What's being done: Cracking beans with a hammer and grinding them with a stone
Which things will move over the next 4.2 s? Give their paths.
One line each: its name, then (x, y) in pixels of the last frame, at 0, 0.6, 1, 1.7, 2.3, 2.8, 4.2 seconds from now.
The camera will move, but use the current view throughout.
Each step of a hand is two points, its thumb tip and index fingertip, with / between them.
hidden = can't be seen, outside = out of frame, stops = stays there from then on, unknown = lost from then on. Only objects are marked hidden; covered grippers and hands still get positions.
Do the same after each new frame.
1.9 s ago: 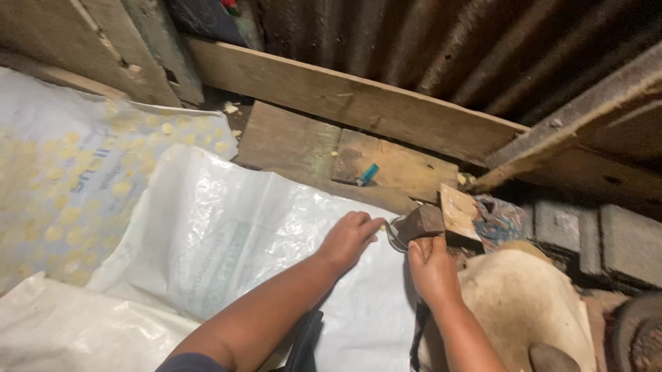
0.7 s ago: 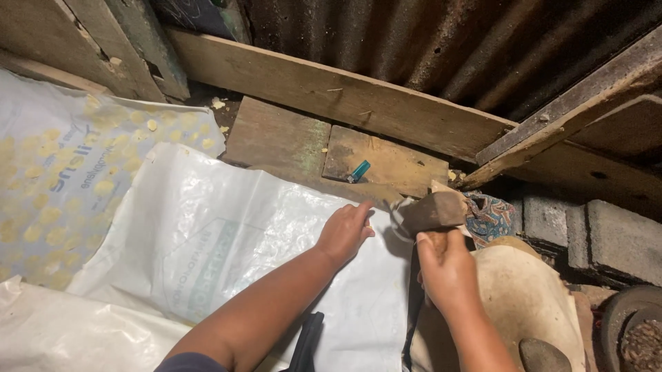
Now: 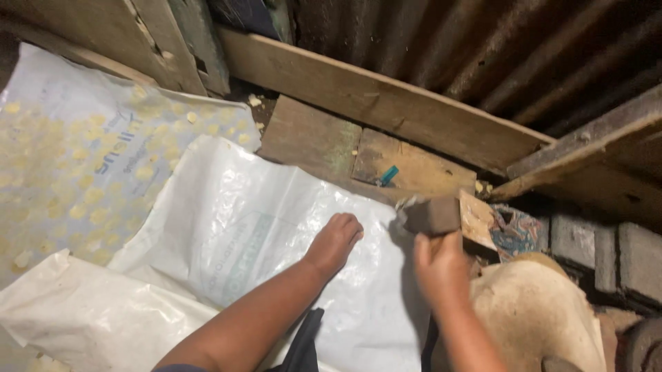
square-headed hammer with wooden handle: (434, 222) (417, 216) (399, 213) (441, 191) (421, 193) (414, 189) (394, 176)
left hand: (360, 236)/(360, 233) (369, 222)/(365, 221) (349, 227)/(347, 223) (374, 224)/(372, 225) (353, 229)/(350, 223) (340, 232)/(342, 227) (334, 223)/(336, 218)
right hand: (422, 241)/(435, 249) (411, 233)/(420, 237) (389, 233)/(405, 236) (431, 212)/(441, 218) (400, 215)/(423, 213) (404, 209)/(425, 211) (378, 196)/(401, 194)

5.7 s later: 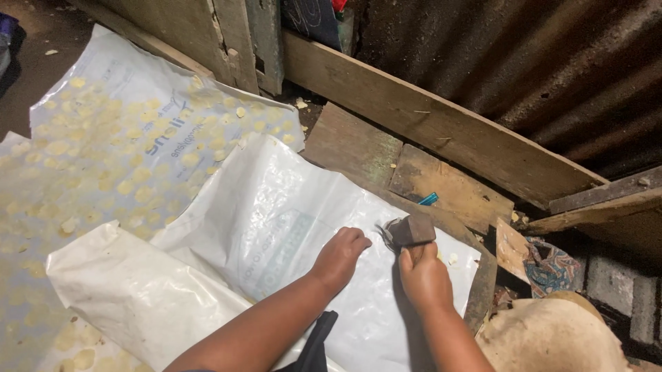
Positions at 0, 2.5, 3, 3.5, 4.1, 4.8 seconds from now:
square-headed hammer with wooden handle: (413, 236) (418, 321) (421, 330) stops
right hand: (406, 255)/(423, 253) (420, 352)/(441, 340) outside outside outside outside

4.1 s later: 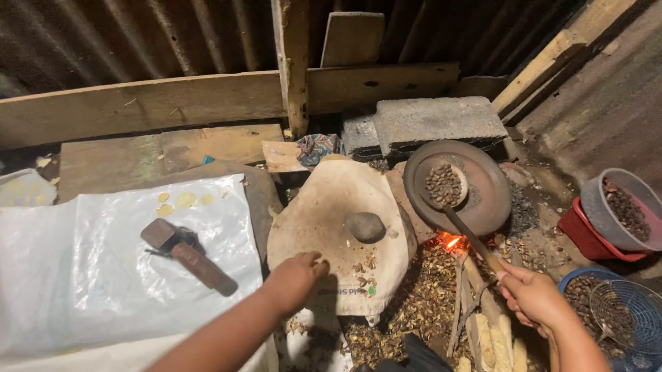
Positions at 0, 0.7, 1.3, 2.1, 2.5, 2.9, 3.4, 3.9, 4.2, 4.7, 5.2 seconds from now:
round grey stone: (365, 226) (365, 226) (365, 226) (365, 226) (365, 226) (363, 228) (373, 249) (355, 248) (355, 244) (332, 240) (345, 237)
long-handled slotted ladle: (468, 234) (471, 226) (481, 232) (470, 235) stops
left hand: (310, 282)/(324, 268) (364, 343)/(373, 335) (345, 277)/(344, 275) (354, 228)/(364, 229) (337, 214)/(354, 215) (341, 243)/(342, 241) (337, 251)/(335, 247) (322, 255)/(320, 243) (327, 244)/(323, 242) (316, 250)/(314, 245) (322, 245)/(316, 243)
right hand: (501, 277)/(494, 268) (506, 269)/(498, 258) (505, 245)/(509, 244) (445, 202)/(444, 191) (416, 208)/(414, 202) (361, 242)/(358, 215) (366, 253)/(372, 230) (350, 249)/(356, 226) (344, 246)/(352, 230) (331, 250)/(328, 229) (338, 243)/(342, 223)

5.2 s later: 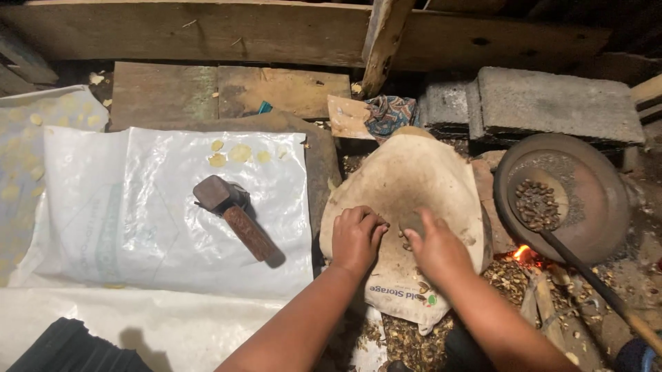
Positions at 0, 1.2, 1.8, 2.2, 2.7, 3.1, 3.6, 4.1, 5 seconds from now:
round grey stone: (413, 224) (430, 223) (419, 230) (410, 239) (414, 194) (421, 191) stops
left hand: (386, 230)/(380, 226) (399, 242)/(397, 225) (388, 236)/(384, 229) (384, 240)/(378, 226) (388, 244)/(382, 233) (387, 229)/(387, 227) (415, 244)/(419, 245) (411, 233)/(414, 235) (431, 257)/(433, 247)
right hand: (407, 233)/(415, 209) (420, 229)/(428, 206) (416, 240)/(419, 218) (407, 244)/(410, 221) (418, 222)/(402, 199) (413, 255)/(420, 252) (446, 258)/(445, 251) (450, 255)/(445, 245) (444, 246)/(437, 261)

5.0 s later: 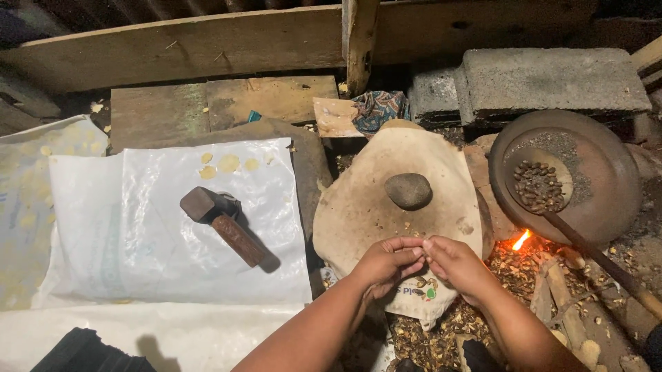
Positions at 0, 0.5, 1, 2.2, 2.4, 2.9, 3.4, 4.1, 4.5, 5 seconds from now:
square-headed hammer with wooden handle: (224, 225) (224, 225) (193, 212) (242, 162) (235, 126) (231, 147) (230, 151) (241, 166) (230, 161) (231, 151)
left hand: (418, 252)/(421, 242) (364, 198)/(378, 196) (142, 175)/(161, 174) (220, 182)/(218, 180) (236, 177)/(231, 175) (208, 194)/(201, 188) (192, 194)/(196, 186) (201, 223)/(186, 195) (206, 236)/(187, 200) (216, 232)/(196, 196)
right hand: (430, 240)/(426, 255) (439, 245)/(440, 246) (206, 228)/(224, 217) (249, 175)/(265, 176) (245, 146)/(261, 160) (238, 167)/(258, 171) (229, 174)/(251, 171) (241, 181)/(260, 184) (231, 176)/(247, 184) (233, 171)/(254, 176)

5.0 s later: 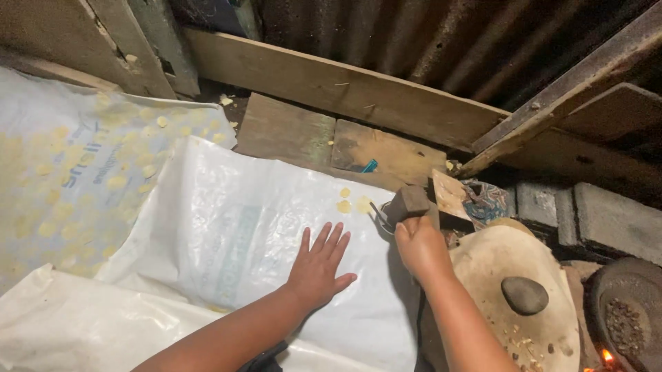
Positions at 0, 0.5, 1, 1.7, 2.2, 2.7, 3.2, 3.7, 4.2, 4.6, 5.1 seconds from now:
square-headed hammer with wooden handle: (408, 212) (410, 245) stops
long-handled slotted ladle: (633, 346) (633, 346) outside outside outside outside outside outside outside outside outside
left hand: (353, 277)/(347, 235) (325, 293)/(322, 271) (471, 360)/(484, 352) outside outside outside/(555, 368) outside outside outside outside outside
right hand: (402, 231)/(413, 241) (554, 350)/(555, 349) outside outside outside outside outside outside outside outside outside

